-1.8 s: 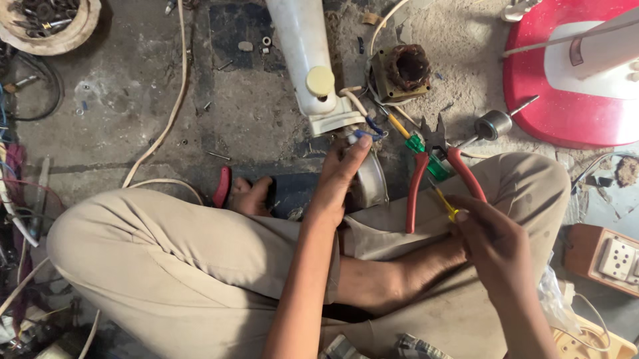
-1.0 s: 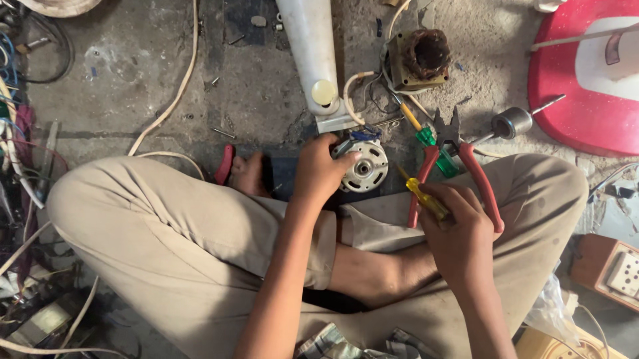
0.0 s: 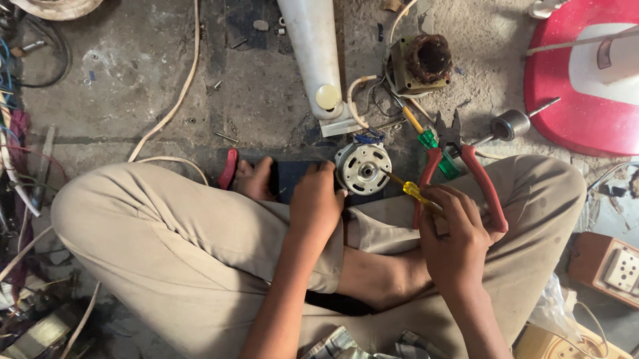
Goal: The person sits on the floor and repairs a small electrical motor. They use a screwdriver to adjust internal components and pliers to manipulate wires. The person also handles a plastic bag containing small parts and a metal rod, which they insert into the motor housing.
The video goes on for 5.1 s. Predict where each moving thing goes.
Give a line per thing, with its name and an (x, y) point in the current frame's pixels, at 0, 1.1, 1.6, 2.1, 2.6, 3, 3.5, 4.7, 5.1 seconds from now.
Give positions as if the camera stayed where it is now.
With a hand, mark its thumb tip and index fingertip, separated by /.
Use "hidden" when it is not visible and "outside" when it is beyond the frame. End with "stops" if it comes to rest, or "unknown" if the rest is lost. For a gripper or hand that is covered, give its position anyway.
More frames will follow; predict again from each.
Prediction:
round metal motor housing: (365, 170) (332, 209) stops
yellow screwdriver: (412, 189) (409, 193) (412, 170) (414, 171) (416, 176) (416, 179) (419, 184) (413, 169) (414, 137)
red-handled pliers: (452, 155) (452, 155) (450, 161) (491, 235) (472, 239) (467, 237) (485, 277) (470, 244) (507, 261)
left hand: (344, 192)/(333, 172) (397, 196)/(430, 168) (396, 186)/(418, 166) (398, 191)/(420, 167) (397, 194)/(424, 173) (398, 196)/(425, 176) (398, 199)/(421, 182) (398, 184)/(416, 165) (403, 163)/(416, 149)
right hand: (427, 208)/(428, 190) (405, 216)/(437, 170) (430, 179)/(482, 164) (472, 263)/(467, 228) (450, 267)/(451, 248) (444, 266)/(447, 239) (437, 268)/(481, 251) (432, 267)/(463, 251) (465, 269)/(483, 260)

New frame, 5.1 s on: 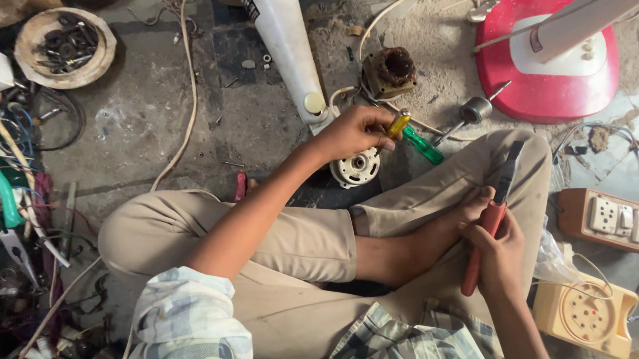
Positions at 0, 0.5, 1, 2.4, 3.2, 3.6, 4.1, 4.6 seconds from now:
yellow screwdriver: (396, 126) (400, 140) (403, 143) (387, 143) (385, 113) (391, 134) (385, 135) (383, 143)
red-handled pliers: (496, 206) (491, 205) (491, 204) (425, 182) (491, 208) (470, 207) (460, 206) (458, 205)
left hand: (393, 149)/(400, 135) (392, 160)/(400, 137) (393, 163)/(404, 141) (383, 157)/(394, 146) (384, 136)/(391, 118) (382, 149)/(392, 130) (379, 153)/(388, 132) (382, 165)/(375, 149)
right hand: (466, 226)/(479, 215) (462, 225)/(474, 207) (461, 224)/(473, 208) (425, 200)/(444, 181) (464, 234)/(488, 218) (448, 233)/(480, 223) (441, 231)/(473, 218) (438, 227)/(472, 207)

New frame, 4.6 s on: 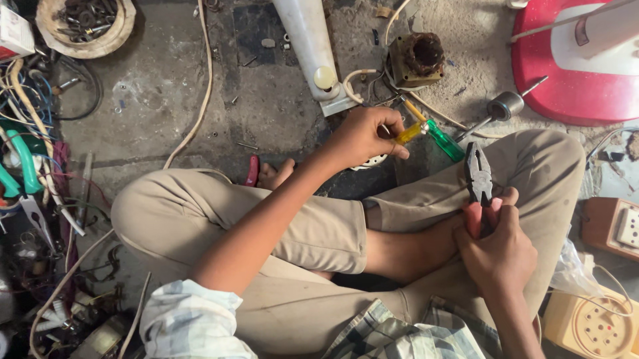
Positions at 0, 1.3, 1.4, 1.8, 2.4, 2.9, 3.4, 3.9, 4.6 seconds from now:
yellow screwdriver: (408, 134) (396, 150) (393, 154) (376, 160) (385, 153) (394, 112) (394, 141) (393, 151) (376, 166)
red-handled pliers: (482, 204) (457, 202) (462, 209) (422, 201) (450, 192) (475, 223) (466, 214) (465, 213) (423, 204)
left hand: (405, 157)/(399, 139) (393, 172)/(385, 145) (391, 171)/(381, 148) (385, 175)/(394, 145) (388, 171)/(381, 148) (397, 138)/(380, 120) (394, 163)/(385, 142) (393, 173)/(381, 147) (381, 174)/(377, 157)
right hand: (458, 226)/(498, 207) (432, 221)/(465, 208) (426, 214)/(462, 208) (421, 221)/(441, 204) (443, 210)/(460, 196) (444, 247)/(467, 229) (439, 238)/(459, 224) (437, 238)/(458, 221) (424, 225)/(443, 208)

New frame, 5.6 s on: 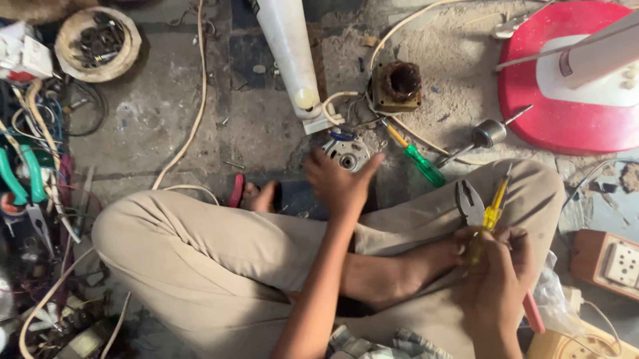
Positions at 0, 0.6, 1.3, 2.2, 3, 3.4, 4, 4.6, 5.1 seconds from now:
round metal motor housing: (346, 156) (371, 153) (356, 153) (361, 158) (357, 161) (358, 161) (356, 167) (349, 171) (354, 173)
yellow screwdriver: (492, 214) (456, 214) (400, 189) (369, 169) (357, 164) (354, 163) (342, 161) (346, 169) (346, 170)
left hand: (381, 155)/(321, 143) (394, 156)/(345, 138) (328, 153)/(359, 130) (327, 137)/(353, 128) (332, 139)/(344, 137) (333, 140)/(345, 137) (336, 151)/(348, 149) (332, 153)/(344, 149) (330, 159)/(345, 153)
right hand: (489, 237)/(497, 233) (459, 235)/(458, 212) (399, 194)/(399, 176) (382, 182)/(374, 166) (377, 172)/(363, 160) (376, 173)/(362, 160) (360, 173)/(348, 162) (365, 186)/(348, 164) (366, 183)/(348, 164)

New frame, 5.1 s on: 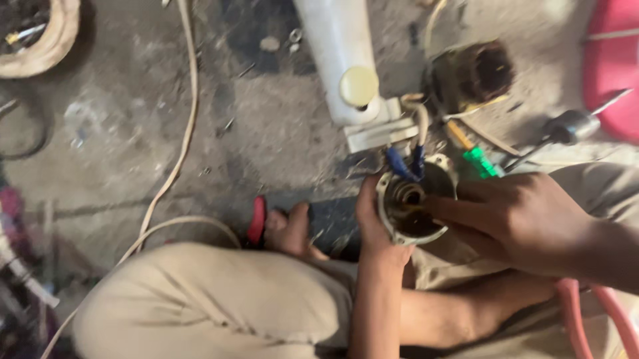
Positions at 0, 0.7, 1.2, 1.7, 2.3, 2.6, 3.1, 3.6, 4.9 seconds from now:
left hand: (373, 174)/(398, 170) (377, 160)/(398, 159) (380, 162)/(399, 160) (384, 161)/(403, 159) stops
right hand: (452, 229)/(423, 201) (451, 244)/(431, 205) (443, 242)/(425, 202) (448, 238)/(426, 206) (453, 244)/(427, 198) (440, 236)/(428, 197) (437, 229)/(427, 194) (438, 231)/(430, 200) (430, 245)/(422, 210)

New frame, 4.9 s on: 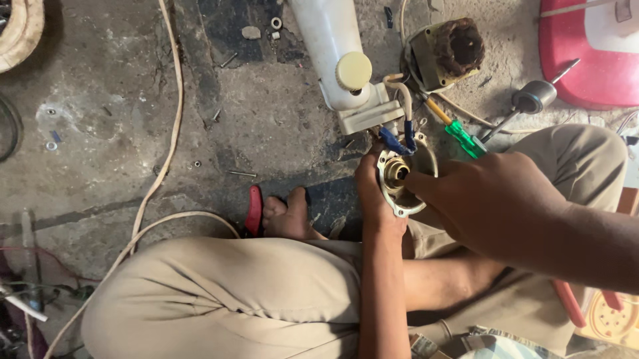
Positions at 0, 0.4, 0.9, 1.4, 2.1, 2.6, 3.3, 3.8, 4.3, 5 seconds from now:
round metal motor housing: (406, 175) (401, 176) (399, 181) (397, 177) (408, 170) (405, 160) (416, 163) (424, 160) (422, 162) (442, 154)
yellow screwdriver: hidden hidden (406, 185) (415, 182) (484, 200) (453, 329) (497, 263) (476, 167) (447, 122) (484, 154)
white table fan stand: (330, 38) (330, 38) (330, 38) (330, 38) (330, 38) (330, 38) (330, 38) outside (224, 160) (253, 141)
left hand: (374, 148)/(392, 143) (371, 151)/(388, 147) (368, 159)/(387, 150) (362, 155)/(384, 149) (369, 147)/(391, 143) (364, 140)/(387, 135) (381, 150)/(412, 137) (376, 126)/(404, 122) (383, 157)/(409, 134) (391, 139)/(428, 117)
right hand: (427, 222)/(415, 189) (431, 215)/(403, 181) (432, 209)/(409, 181) (432, 200)/(413, 176) (507, 224)/(499, 199) (472, 352)/(463, 328) (494, 280)/(489, 280) (465, 172)/(465, 141) (451, 154)/(440, 123) (493, 166)/(503, 153)

